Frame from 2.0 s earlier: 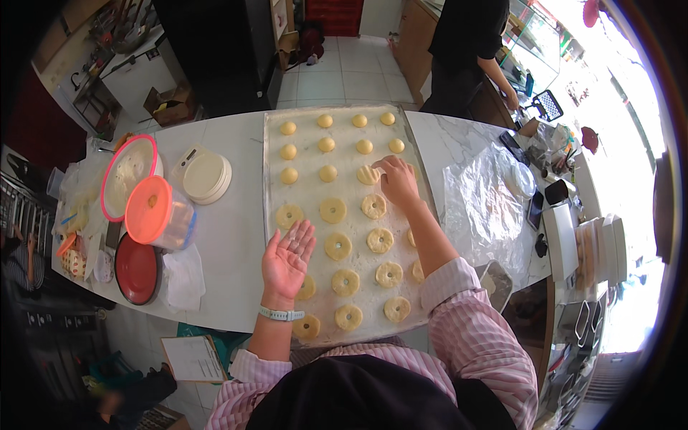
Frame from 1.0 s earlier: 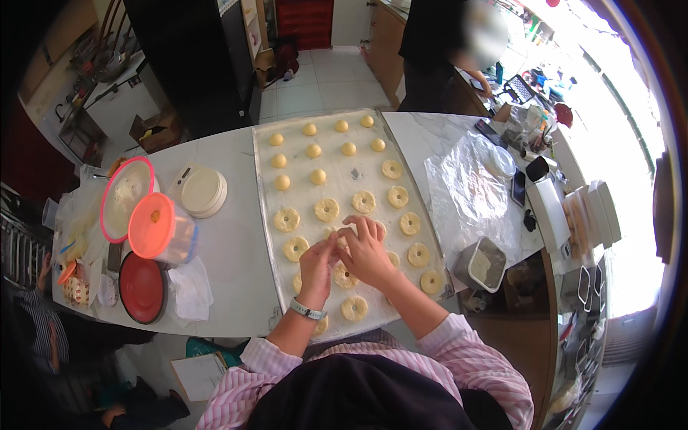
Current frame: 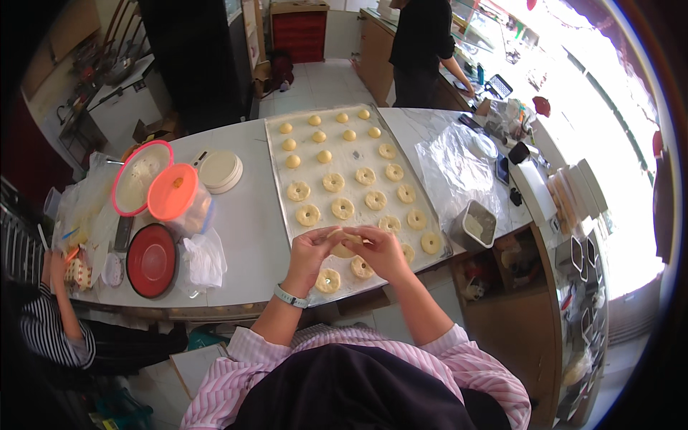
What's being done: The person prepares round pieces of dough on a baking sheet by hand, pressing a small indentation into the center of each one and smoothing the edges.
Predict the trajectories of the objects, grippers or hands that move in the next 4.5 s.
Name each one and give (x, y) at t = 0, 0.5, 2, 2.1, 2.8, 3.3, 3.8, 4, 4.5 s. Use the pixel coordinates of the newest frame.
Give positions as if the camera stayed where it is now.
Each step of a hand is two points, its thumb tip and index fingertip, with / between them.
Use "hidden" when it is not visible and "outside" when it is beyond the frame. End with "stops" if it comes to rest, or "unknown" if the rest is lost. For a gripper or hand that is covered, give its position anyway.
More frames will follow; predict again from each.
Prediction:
pale yellow dough piece: (345, 243) (393, 270) (399, 246) (398, 244) (354, 155) stops
left hand: (340, 238)/(340, 230) (378, 256)/(379, 251) (384, 237)/(385, 237) (383, 235)/(384, 236) (299, 204)/(300, 202) (313, 201)/(316, 198) (322, 181)/(361, 185) (277, 186)/(317, 182) (246, 209)/(271, 199)
right hand: (351, 242)/(349, 230) (390, 257)/(382, 246) (403, 241)/(397, 231) (402, 238)/(397, 229) (356, 156)/(355, 152) (477, 237)/(475, 236) (365, 202)/(365, 184) (325, 171)/(330, 148) (312, 174)/(318, 152)

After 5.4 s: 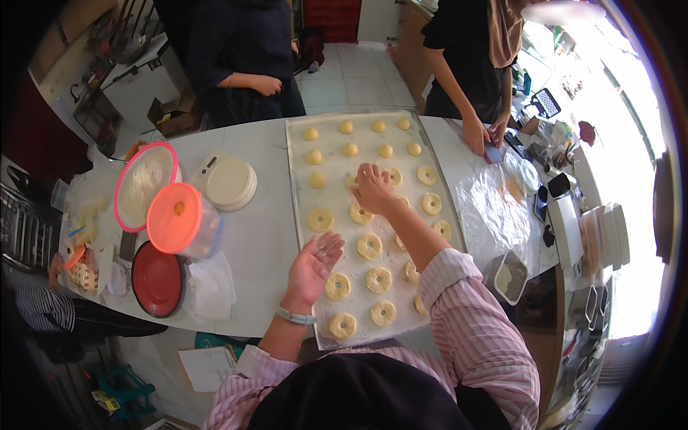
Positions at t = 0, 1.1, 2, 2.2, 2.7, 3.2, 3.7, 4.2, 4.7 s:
pale yellow dough piece: (356, 183) (391, 262) (401, 278) (395, 279) (392, 281) (391, 280) (360, 248) (350, 178) (350, 178)
left hand: (312, 238)/(332, 234) (382, 258)/(379, 243) (389, 268)/(392, 263) (382, 266)/(384, 260) (384, 268)/(385, 263) (383, 262)/(386, 264) (341, 250)/(344, 253) (297, 259)/(303, 256) (345, 247)/(354, 247)
right hand: (352, 192)/(356, 180) (403, 256)/(397, 245) (405, 266)/(400, 255) (406, 270)/(400, 259) (404, 273)/(398, 260) (398, 272)/(393, 258) (362, 245)/(357, 238) (402, 169)/(402, 154) (498, 272)/(497, 270)

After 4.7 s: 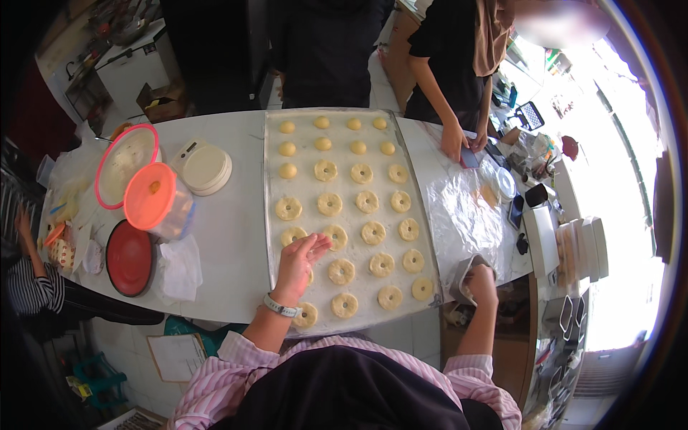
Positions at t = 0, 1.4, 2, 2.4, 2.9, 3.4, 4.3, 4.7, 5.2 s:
pale yellow dough piece: (287, 170) (295, 172) (293, 198) (317, 240) (351, 260) (362, 270) stops
left hand: (313, 237)/(322, 237) (227, 242)/(248, 234) (261, 233)/(275, 231) (314, 241)/(321, 243) (350, 263)/(349, 249) (351, 264)/(353, 256) (356, 265)/(359, 260) (350, 260)/(351, 257) (346, 257)/(351, 256)
right hand: (469, 277)/(468, 275) (309, 173)/(299, 167) (285, 200)/(292, 191) (321, 263)/(324, 246) (357, 265)/(355, 247) (367, 260)/(362, 249) (366, 268)/(360, 257) (373, 263)/(369, 253) (366, 266)/(362, 254)

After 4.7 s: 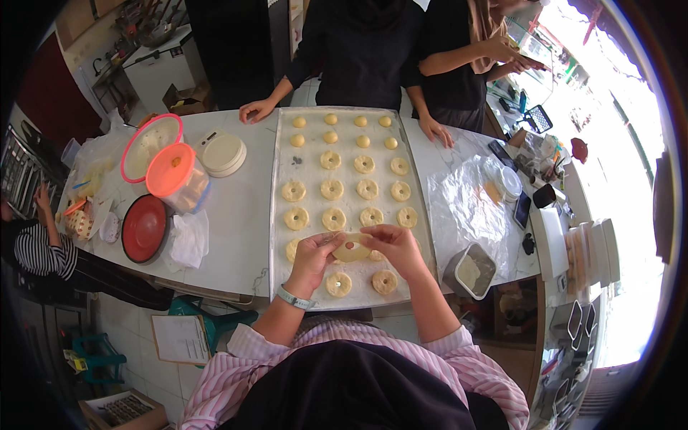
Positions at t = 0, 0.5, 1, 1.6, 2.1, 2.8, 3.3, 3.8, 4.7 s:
pale yellow dough piece: (350, 247) (350, 247) (314, 210) (294, 161) stops
pale yellow dough piece: (298, 140) (298, 140) (298, 140) (298, 140) (298, 140) (300, 142) (301, 143) (301, 144) (342, 229)
left hand: (342, 236)/(345, 235) (339, 234)/(345, 235) (293, 217)/(292, 211) (270, 251)/(263, 242) (313, 226)/(322, 224) (219, 222)/(247, 218) (224, 218)/(245, 214) (228, 223)/(248, 219) (345, 233)/(348, 233)
right hand: (365, 241)/(363, 233) (358, 242)/(356, 232) (319, 210)/(319, 211) (423, 176)/(424, 168) (476, 269)/(476, 268) (285, 156)/(296, 142) (313, 144)/(307, 139) (304, 152)/(306, 145) (352, 236)/(354, 222)

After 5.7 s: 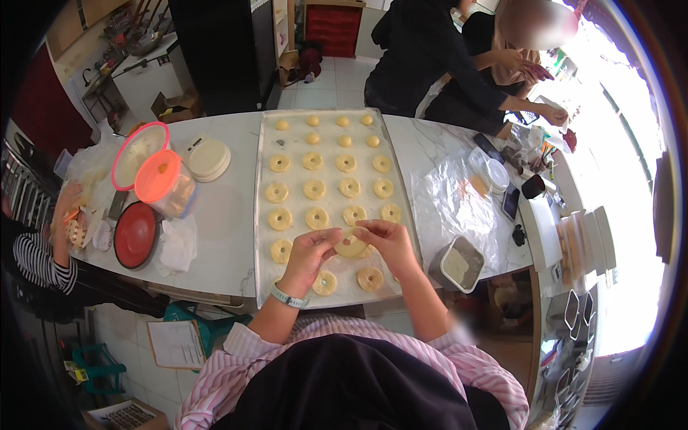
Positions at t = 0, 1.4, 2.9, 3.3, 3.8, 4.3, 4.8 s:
pale yellow dough piece: (349, 243) (344, 258) (296, 167) (295, 145) (283, 143) stops
left hand: (339, 236)/(343, 233) (337, 243)/(341, 244) (263, 230)/(247, 208) (240, 225)/(235, 215) (297, 157)/(291, 139) (310, 151)/(306, 142) (245, 167)/(283, 169)
right hand: (359, 233)/(358, 225) (346, 247)/(343, 237) (297, 154)/(293, 160) (307, 132)/(312, 127) (464, 267)/(465, 269) (446, 239)/(446, 234) (307, 149)/(316, 133)

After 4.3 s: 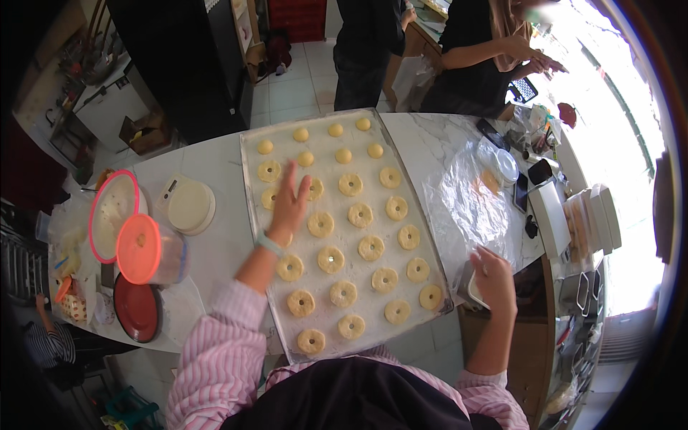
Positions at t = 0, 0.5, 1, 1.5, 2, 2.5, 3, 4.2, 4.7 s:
pale yellow dough piece: (305, 158) (305, 158) (305, 158) (304, 160) (299, 233) (318, 262) (324, 270) (367, 279) (366, 283)
left hand: (305, 181)/(296, 166) (233, 217)/(277, 208) (222, 253)/(248, 238) (225, 262)/(246, 247) (281, 247)/(295, 243) (314, 252)/(322, 253) (322, 268)/(319, 249) (357, 264)/(358, 258) (354, 265)/(357, 259)
right hand: (470, 261)/(469, 254) (299, 172)/(305, 149) (306, 169)/(303, 153) (315, 166)/(311, 162) (297, 234)/(298, 223) (321, 270)/(323, 254) (335, 263)/(334, 244) (371, 267)/(365, 254) (369, 267)/(363, 253)

